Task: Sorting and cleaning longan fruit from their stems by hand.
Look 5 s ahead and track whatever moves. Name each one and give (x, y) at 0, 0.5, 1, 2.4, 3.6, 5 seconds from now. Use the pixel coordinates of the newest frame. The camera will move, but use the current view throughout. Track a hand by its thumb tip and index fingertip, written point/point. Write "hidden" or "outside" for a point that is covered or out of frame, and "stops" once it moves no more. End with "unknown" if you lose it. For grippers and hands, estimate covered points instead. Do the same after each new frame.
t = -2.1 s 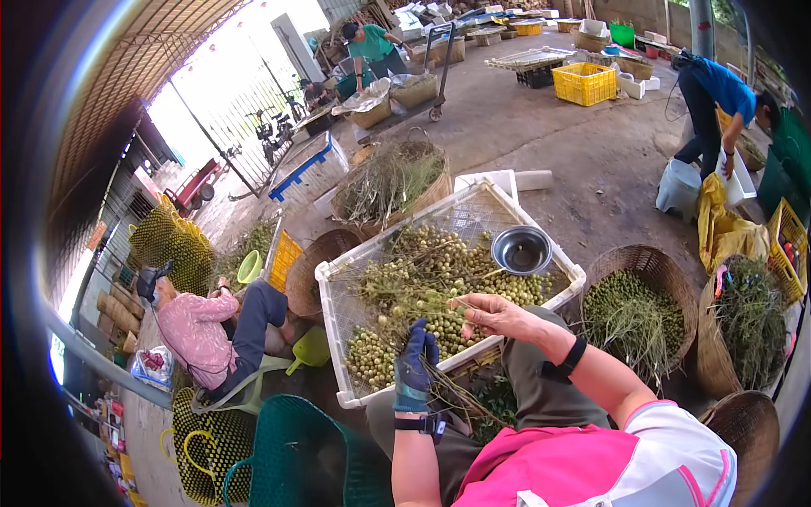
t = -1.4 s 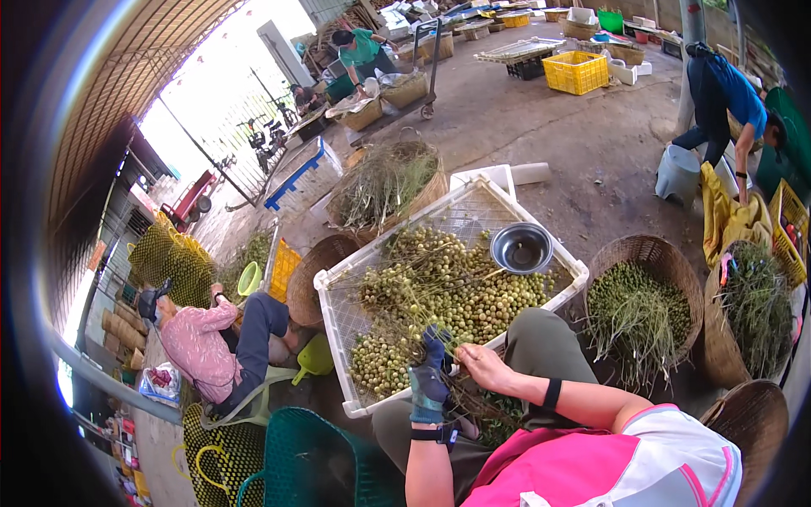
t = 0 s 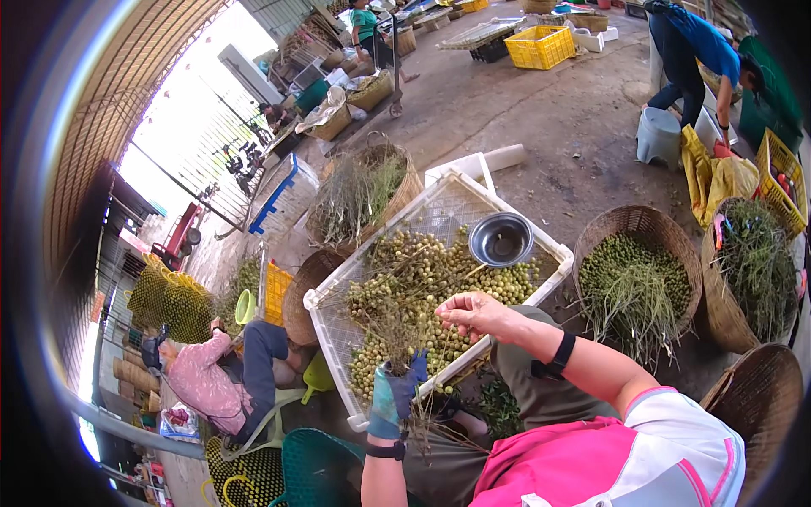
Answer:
bundle of longan stems: (400, 361) (415, 363) (405, 371) (401, 391) (431, 354) (410, 400)
left hand: (420, 361)/(420, 356) (427, 373)/(423, 361) (398, 369)/(417, 361) (382, 358)/(394, 348) (445, 333)/(454, 335) (377, 378)/(381, 369)
right hand: (442, 313)/(440, 315) (440, 321)/(443, 328) (458, 300)/(463, 313) (422, 409)/(430, 417) (547, 317)/(540, 327) (467, 322)/(461, 322)

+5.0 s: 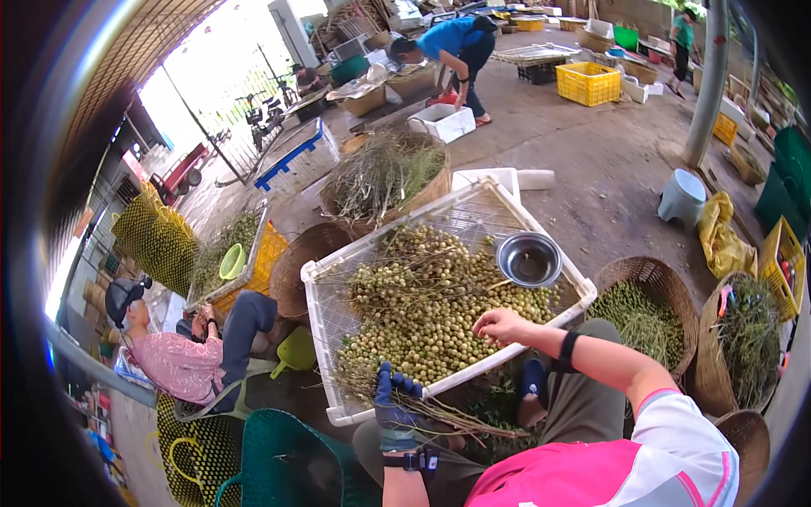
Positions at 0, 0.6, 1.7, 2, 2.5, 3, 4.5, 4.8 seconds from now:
bundle of longan stems: (412, 403) (400, 397) (351, 382) (344, 343) (352, 353) (318, 362) (360, 341) (369, 331)
long fruit-laden longan branch: hidden (382, 282) (372, 303) (373, 306) (378, 299) (387, 296) (374, 295) (369, 291)
left hand: (381, 374)/(386, 365) (386, 374)/(393, 368) (354, 361)/(353, 356) (328, 330)/(330, 326) (354, 342)/(346, 337) (319, 341)/(314, 336) (363, 320)/(366, 314) (377, 315)/(381, 316)
right hand: (482, 333)/(474, 332) (412, 296)/(409, 285) (428, 334)/(430, 334) (426, 327)/(427, 326) (443, 298)/(442, 299) (459, 286)/(459, 285) (408, 305)/(404, 293) (380, 307)/(384, 302)

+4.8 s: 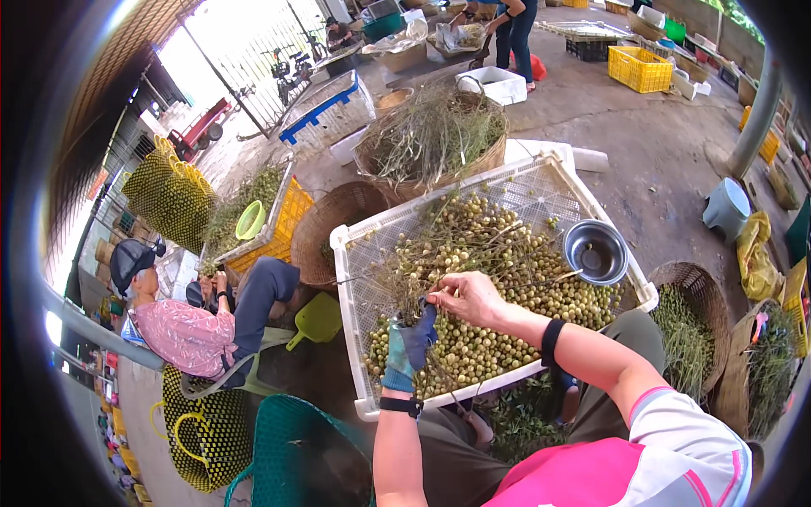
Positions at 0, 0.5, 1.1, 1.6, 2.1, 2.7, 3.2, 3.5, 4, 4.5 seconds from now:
bundle of longan stems: (418, 323) (368, 374) (483, 397) (507, 411) (523, 398) (495, 425) (407, 472) (374, 501) outside outside
long fruit-laden longan branch: (424, 276) (458, 286) hidden hidden hidden hidden hidden hidden hidden hidden
left hand: (430, 305)/(433, 305) (348, 336)/(353, 323) (477, 360)/(490, 346) (488, 366)/(501, 354) (524, 354)/(533, 345) (490, 390)/(501, 379) (408, 455)/(423, 438) (364, 489)/(371, 471) (331, 497)/(333, 482) outside/(309, 501)
right hand: (435, 297)/(438, 289) (540, 276)/(526, 273) (568, 372)/(562, 370) (561, 435)/(543, 430) (592, 427)/(583, 422) (693, 373)/(689, 354) (649, 437)/(652, 434) (637, 440)/(641, 438) (638, 449)/(641, 450) (665, 451)/(669, 449)

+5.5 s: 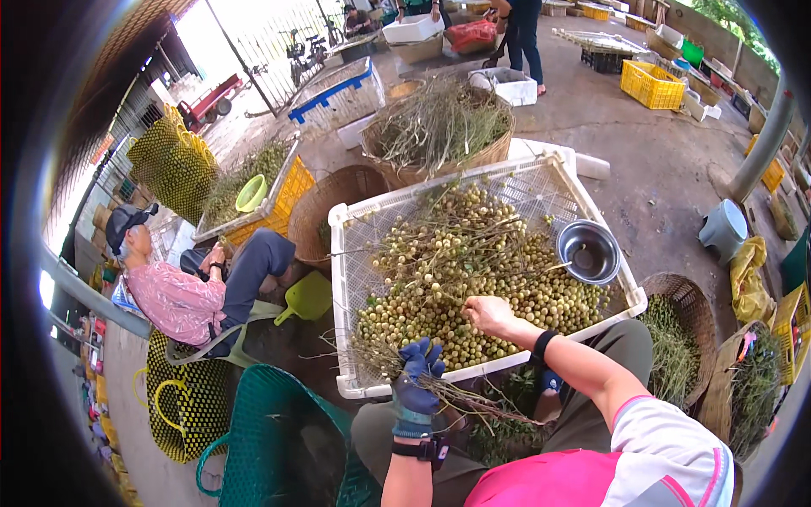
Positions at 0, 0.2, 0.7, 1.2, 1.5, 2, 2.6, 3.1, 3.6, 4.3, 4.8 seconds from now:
bundle of longan stems: (424, 380) (426, 377) (443, 352) (421, 328) (383, 346) (392, 363) (454, 359) (465, 338) (474, 338) (468, 333) (476, 346)
short longan sprig with fruit: (433, 286) (434, 293) (447, 313) hidden hidden hidden hidden hidden hidden hidden hidden
forked longan sprig with fruit: hidden hidden (423, 252) (423, 252) (413, 256) (417, 292) hidden hidden hidden hidden hidden
left hand: (414, 354)/(410, 344) (420, 344)/(419, 334) (435, 320)/(442, 318) (421, 309)/(429, 312) (381, 309)/(390, 308) (398, 323)/(410, 323) (469, 335)/(475, 343) (482, 326)/(489, 332) (487, 323)/(497, 327) (484, 322)/(492, 326) (490, 334)/(498, 342)
right hand: (467, 314)/(468, 312) (474, 312)/(470, 309) (479, 363)/(473, 355) (452, 281)/(440, 273) (459, 255)/(448, 252) (457, 287)/(450, 277) (486, 329)/(480, 334) (505, 311)/(489, 313) (517, 304)/(503, 301) (526, 293)/(514, 288) (523, 285)/(509, 293)

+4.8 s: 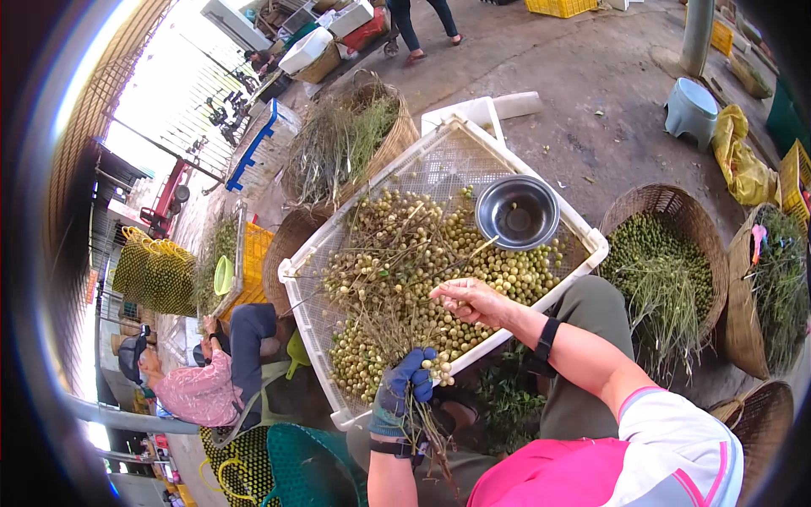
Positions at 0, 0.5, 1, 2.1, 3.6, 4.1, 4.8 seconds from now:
bundle of longan stems: (405, 368) (395, 372) (411, 360) (411, 359) (413, 361) (410, 410) (413, 411)
left hand: (416, 352)/(429, 356) (395, 352)/(407, 351) (412, 330)/(421, 329) (410, 332)/(417, 327) (413, 335)/(419, 328) (376, 376)/(385, 377) (403, 390)/(397, 380)
right hand: (441, 286)/(434, 297) (454, 282)/(447, 283) (434, 329)/(426, 333) (440, 318)/(432, 314) (434, 341)/(437, 354) (470, 306)/(458, 299) (448, 269)/(426, 248)

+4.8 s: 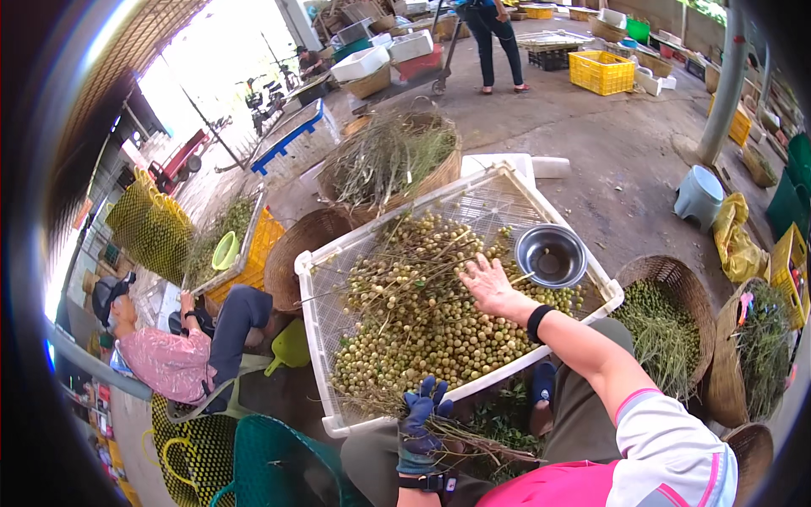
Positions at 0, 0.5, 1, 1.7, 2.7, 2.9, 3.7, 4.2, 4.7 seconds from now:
bundle of longan stems: (428, 421) (418, 423) (420, 418) (432, 399) (434, 370) (428, 366) (415, 368) (408, 386) (403, 397)
woody longan branch with fruit: (412, 264) (405, 285) (420, 276) (438, 278) hidden hidden hidden hidden hidden
left hand: (423, 398)/(417, 388) (408, 401)/(393, 381) (408, 397)/(397, 383) (425, 372)/(426, 354) (441, 362)/(444, 360) (441, 368)/(440, 365) (440, 382)/(434, 373) (434, 401)/(429, 394) (424, 410)/(420, 401)
right hand: (479, 294)/(463, 271) (488, 296)/(482, 293) (526, 269)/(524, 265) (513, 319)/(506, 323) (465, 419)/(463, 380) (455, 423)/(455, 383) (457, 329)/(454, 319) (462, 344)/(454, 347) (444, 357)/(427, 353)

